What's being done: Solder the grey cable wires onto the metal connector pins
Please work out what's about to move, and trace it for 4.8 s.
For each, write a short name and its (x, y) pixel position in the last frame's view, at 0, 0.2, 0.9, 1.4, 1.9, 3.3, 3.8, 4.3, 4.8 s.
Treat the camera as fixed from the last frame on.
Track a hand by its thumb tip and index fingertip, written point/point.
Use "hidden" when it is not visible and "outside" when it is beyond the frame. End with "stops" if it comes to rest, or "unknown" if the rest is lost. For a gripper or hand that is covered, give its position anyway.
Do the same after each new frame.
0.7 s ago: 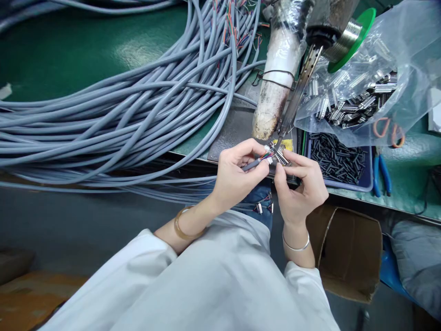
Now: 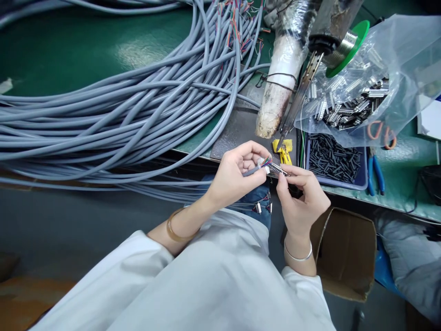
grey cable with metal connector: (271, 166) (271, 176) (267, 175) (269, 179) (272, 171) (275, 156) stops
thin solder wire: hidden (316, 154) (309, 162) (304, 167) hidden hidden hidden hidden hidden
left hand: (269, 173)/(270, 162) (265, 177)/(268, 169) (273, 182)/(279, 168) (274, 176)/(265, 170) (275, 176)/(262, 171) (272, 162)/(264, 161) stops
right hand: (280, 176)/(283, 180) (314, 185)/(313, 185) (275, 177)/(275, 180) (321, 189)/(328, 182) (280, 181)/(282, 184) (280, 172)/(281, 175) (282, 165)/(283, 170) stops

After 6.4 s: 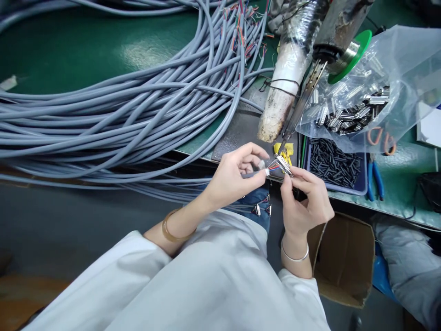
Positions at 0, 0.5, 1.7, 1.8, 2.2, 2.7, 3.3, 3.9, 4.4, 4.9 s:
grey cable with metal connector: (280, 165) (275, 177) (274, 176) (274, 176) (276, 174) (268, 183) (270, 189) (271, 202) (267, 196) (273, 186)
left hand: (269, 175)/(269, 166) (273, 186)/(271, 183) (270, 182)/(270, 184) (270, 183)/(271, 184) (272, 184)/(275, 188) (272, 186)/(275, 184) (270, 185)/(268, 182) (274, 198)/(266, 193) (274, 190)/(266, 189) (272, 192)/(268, 188)
right hand: (284, 177)/(286, 182) (283, 185)/(284, 181) (278, 182)/(278, 182) (278, 181)/(278, 182) (280, 180)/(279, 182) (273, 188)/(271, 188) (276, 183)/(273, 179) (271, 188)/(273, 191) (273, 195)/(269, 184) (280, 192)/(283, 173)

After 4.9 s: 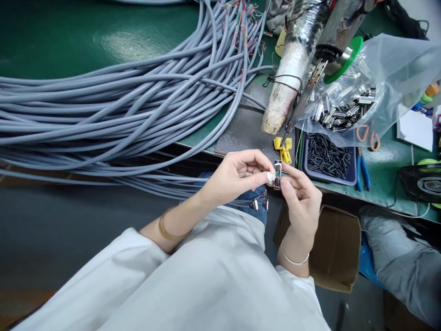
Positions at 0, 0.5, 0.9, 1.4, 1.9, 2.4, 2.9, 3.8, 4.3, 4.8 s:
grey cable with metal connector: (276, 176) (277, 169) (273, 162) (274, 153) (275, 147) (275, 147) (276, 151) (277, 147) (274, 152) (274, 150)
thin solder wire: hidden hidden (304, 160) hidden hidden hidden (300, 144) hidden hidden hidden
left hand: (277, 179)/(272, 177) (274, 178)/(269, 178) (273, 171)/(264, 169) (274, 160)/(266, 160) (273, 152)/(268, 154) (272, 153)/(267, 155) (271, 158)/(267, 160) (273, 152)/(270, 154) (272, 157)/(267, 157) (270, 157)/(266, 158)
right hand: (282, 181)/(284, 165) (288, 177)/(289, 162) (308, 184)/(313, 173) (280, 168)/(281, 170) (282, 159)/(282, 160) (282, 160)/(282, 163) (310, 172)/(321, 163) (283, 163)/(285, 164) (281, 167)/(281, 168) (280, 166)/(280, 166)

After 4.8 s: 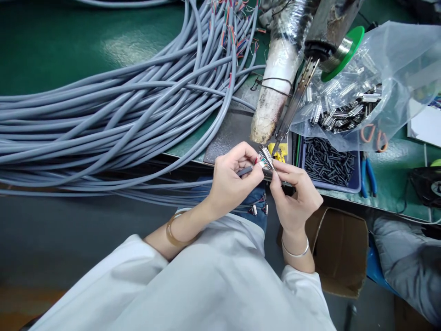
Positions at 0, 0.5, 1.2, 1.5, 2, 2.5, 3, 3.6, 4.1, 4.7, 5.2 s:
grey cable with metal connector: (265, 159) (270, 154) (266, 168) (267, 167) (269, 158) (270, 158) (275, 185) (264, 175) (264, 166) (268, 157) (268, 156)
left hand: (262, 166)/(257, 168) (264, 160)/(263, 163) (267, 176)/(261, 175) (265, 173)/(256, 170) (266, 166)/(262, 166) (266, 163)/(264, 165) (268, 190)/(270, 194) (264, 177)/(255, 174) (266, 176)/(259, 176) (264, 167)/(260, 165) (265, 163)/(261, 161)
right hand: (274, 175)/(272, 177) (276, 168)/(275, 169) (274, 181)/(270, 177) (309, 191)/(329, 180) (275, 173)/(275, 175) (275, 171)/(276, 175) (281, 177)/(284, 181) (269, 186)/(270, 192) (272, 178)/(272, 181) (272, 170)/(273, 172) (273, 168)/(273, 169)

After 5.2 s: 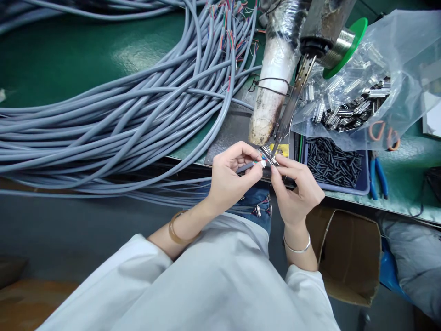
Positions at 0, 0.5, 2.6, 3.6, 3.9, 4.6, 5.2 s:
grey cable with metal connector: (268, 157) (268, 158) (274, 217) (248, 234) (271, 193) (269, 163) (269, 156)
yellow clip: (282, 150) (282, 150) (282, 150) (275, 161) (282, 165) stops
left hand: (265, 165)/(261, 163) (265, 166)/(262, 164) (265, 219)/(268, 225) (230, 233)/(227, 218) (274, 202)/(259, 189) (264, 171)/(264, 172) (262, 163)/(265, 163)
right hand: (274, 169)/(273, 171) (274, 170)/(273, 170) (333, 230)/(310, 211) (274, 178)/(286, 189) (295, 170)/(300, 169) (275, 177)/(273, 180) (275, 170)/(277, 175)

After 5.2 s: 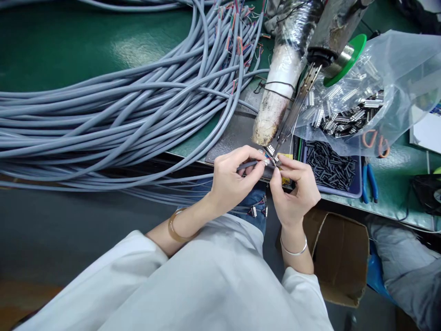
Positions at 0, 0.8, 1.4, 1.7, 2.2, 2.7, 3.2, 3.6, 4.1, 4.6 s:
grey cable with metal connector: (270, 156) (272, 190) (296, 253) (266, 170) (275, 186) (272, 191) (270, 188) (265, 177) (262, 175) (266, 169)
left hand: (263, 163)/(266, 163) (265, 195)/(263, 189) (277, 243)/(279, 242) (256, 173)/(253, 171) (266, 187)/(264, 188) (265, 194)/(263, 197) (265, 185)/(264, 178) (264, 177)/(254, 176) (259, 180)/(247, 178) (261, 179)/(259, 182)

